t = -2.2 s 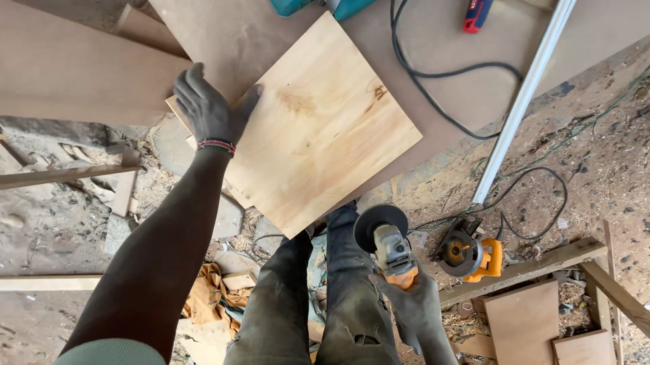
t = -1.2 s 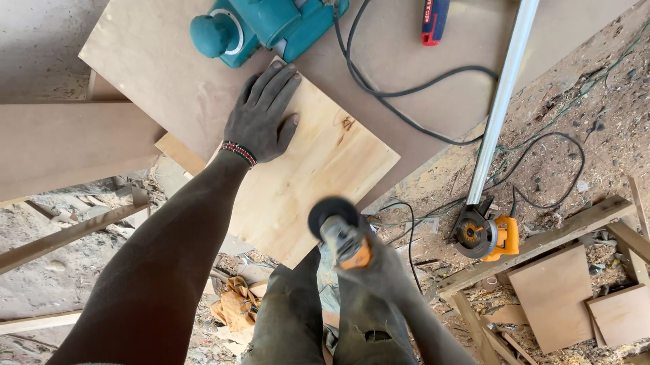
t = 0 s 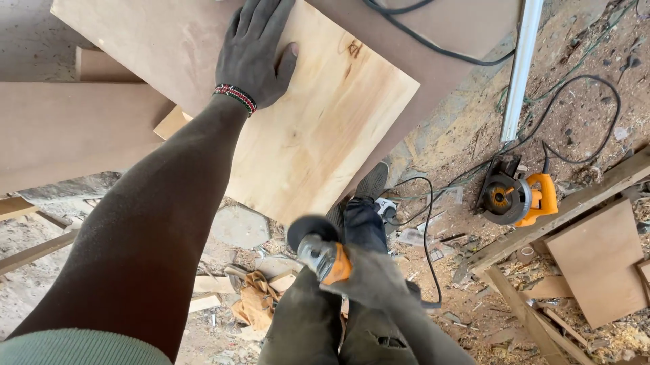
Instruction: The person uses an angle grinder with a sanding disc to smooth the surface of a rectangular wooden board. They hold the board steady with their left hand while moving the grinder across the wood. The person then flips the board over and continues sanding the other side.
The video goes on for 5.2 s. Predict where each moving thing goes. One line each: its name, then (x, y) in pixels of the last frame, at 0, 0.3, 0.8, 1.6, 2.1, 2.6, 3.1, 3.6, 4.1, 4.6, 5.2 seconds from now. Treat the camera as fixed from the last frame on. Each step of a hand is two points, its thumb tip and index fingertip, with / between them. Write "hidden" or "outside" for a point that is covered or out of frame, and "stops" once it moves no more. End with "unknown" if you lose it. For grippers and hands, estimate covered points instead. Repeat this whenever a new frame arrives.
orange angle grinder with sanding disc: (333, 264) (419, 152) (343, 247) (413, 127) (313, 257) (408, 134) (328, 236) (379, 179) (390, 174) (331, 259) (409, 144)
right hand: (318, 284)/(335, 257) (398, 174)/(408, 159) (325, 271)/(338, 211) (387, 150)/(400, 145) (299, 276)/(322, 256) (384, 158)/(401, 158) (310, 260)/(328, 238) (359, 206)/(375, 195) (364, 195)/(378, 191) (317, 279)/(337, 254) (383, 167)/(400, 172)

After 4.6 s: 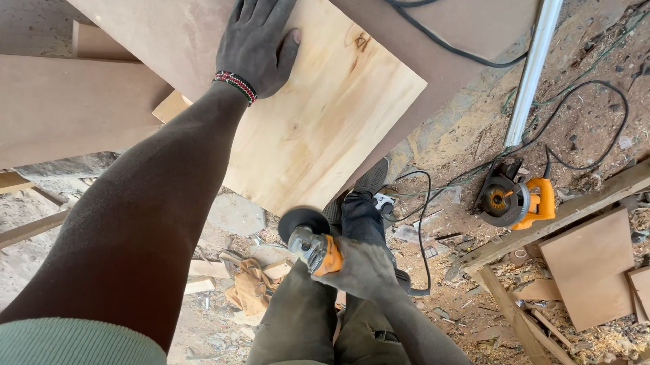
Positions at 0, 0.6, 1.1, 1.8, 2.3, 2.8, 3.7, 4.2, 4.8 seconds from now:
orange angle grinder with sanding disc: (325, 254) (411, 145) (307, 256) (399, 165) (320, 257) (433, 140) (372, 157) (324, 180) (345, 174)
left hand: (296, 31)/outside (294, 32)/outside (295, 31)/outside (294, 33)/outside (295, 29)/(288, 20) (293, 31)/(291, 4) (287, 26)/outside (282, 33)/(292, 1) (284, 36)/outside
right hand: (310, 275)/(331, 250) (383, 168)/(400, 173) (294, 276)/(319, 258) (371, 183)/(386, 184) (305, 275)/(329, 253) (401, 162)/(417, 161) (348, 186)/(363, 168) (303, 209)/(327, 189) (323, 200)/(349, 182)

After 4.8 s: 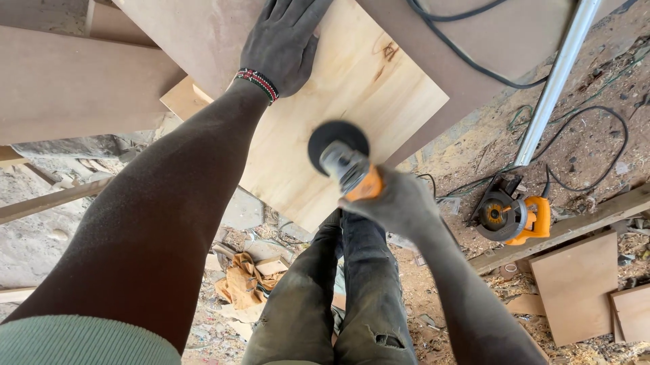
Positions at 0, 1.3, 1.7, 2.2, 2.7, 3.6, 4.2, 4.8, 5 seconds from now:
orange angle grinder with sanding disc: (361, 181) (428, 85) (402, 119) (385, 162) (372, 186) (309, 253) (367, 204) (334, 243) (392, 196)
left hand: (312, 38)/outside (305, 35)/(324, 5) (309, 34)/outside (310, 39)/outside (308, 39)/outside (306, 38)/outside (311, 34)/(325, 1) (317, 30)/(318, 21) (317, 29)/(310, 35)
right hand: (337, 206)/(362, 189) (398, 115)/(411, 112) (384, 150)/(397, 127) (368, 189)/(384, 172) (357, 209)/(376, 192) (298, 271)/(319, 250) (342, 227)/(357, 214) (320, 264)/(339, 243) (367, 218)/(387, 204)

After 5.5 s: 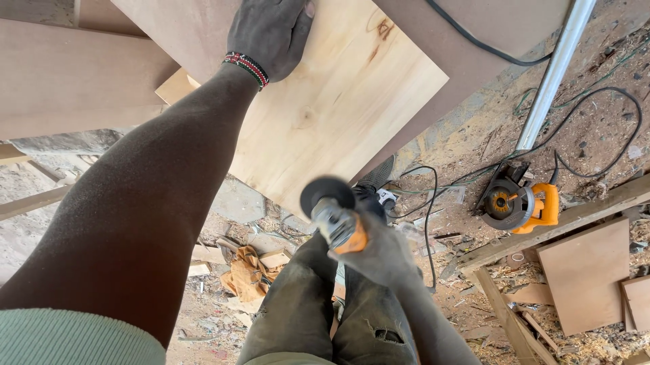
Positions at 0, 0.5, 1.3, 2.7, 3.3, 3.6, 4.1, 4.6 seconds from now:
orange angle grinder with sanding disc: (348, 234) (298, 235) (308, 219) (388, 135) (303, 237) (345, 192) (408, 92) (309, 232)
left hand: (306, 6)/(301, 12) (307, 5)/(300, 13) (309, 4)/outside (302, 4)/outside (300, 9)/outside (300, 12)/outside (295, 14)/outside (297, 13)/outside
right hand: (330, 254)/(350, 206) (293, 254)/(315, 234) (304, 248)/(325, 222) (364, 163)/(380, 147) (291, 257)/(315, 235) (324, 216)/(348, 193) (376, 124)/(392, 115) (298, 253)/(322, 234)

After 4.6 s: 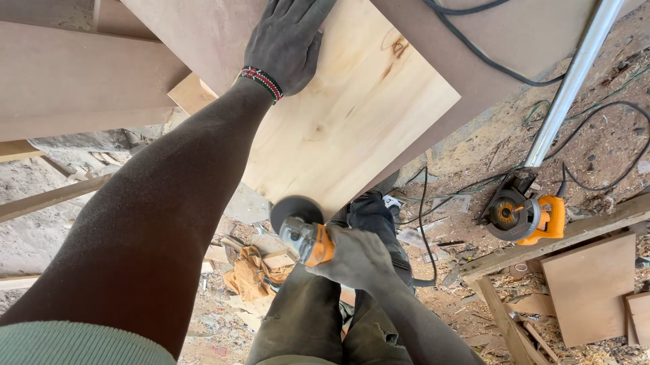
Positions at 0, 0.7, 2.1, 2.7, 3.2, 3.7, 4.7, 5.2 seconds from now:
orange angle grinder with sanding disc: (317, 244) (410, 187) (336, 246) (389, 155) (384, 190) (364, 143) (250, 182) (296, 105)
rectangular light wooden board: (330, 107) (331, 110) (332, 113) (327, 113) (320, 105) (306, 113) (323, 99) (315, 109)
left hand: (314, 35)/outside (313, 32)/(316, 27) (315, 36)/outside (310, 36)/outside (303, 28)/outside (266, 207)/(236, 198) (335, 228)/(332, 208) (325, 217)/(327, 202)
right hand: (306, 266)/(329, 246) (378, 207)/(395, 200) (321, 266)/(344, 241) (360, 177)/(380, 169) (356, 211)/(378, 189) (337, 165)/(356, 150) (233, 204)/(256, 181) (266, 131)/(294, 121)

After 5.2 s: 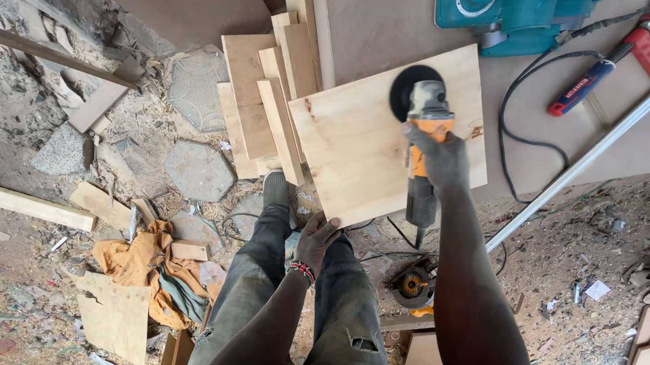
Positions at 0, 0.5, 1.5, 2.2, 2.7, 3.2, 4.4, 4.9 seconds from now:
orange angle grinder with sanding disc: (430, 126) (330, 178) (337, 202) (452, 209) (334, 251) (330, 158) (361, 275) (413, 312)
rectangular light wooden board: (392, 134) (393, 132) (396, 132) (395, 133) (395, 133) (395, 133) (405, 141) (432, 168)
left hand: (336, 221)/(334, 209) (324, 225)/(326, 210) (296, 216)/(315, 215) (273, 220)/(296, 213) (235, 232)/(257, 222) (230, 241)/(250, 230) (327, 155)/(307, 165) (339, 144)/(321, 172)
right hand: (396, 129)/(407, 134) (313, 192)/(333, 182) (317, 215)/(336, 207) (429, 202)/(429, 209) (319, 269)/(335, 245) (311, 188)/(328, 172) (342, 289)/(356, 264) unknown

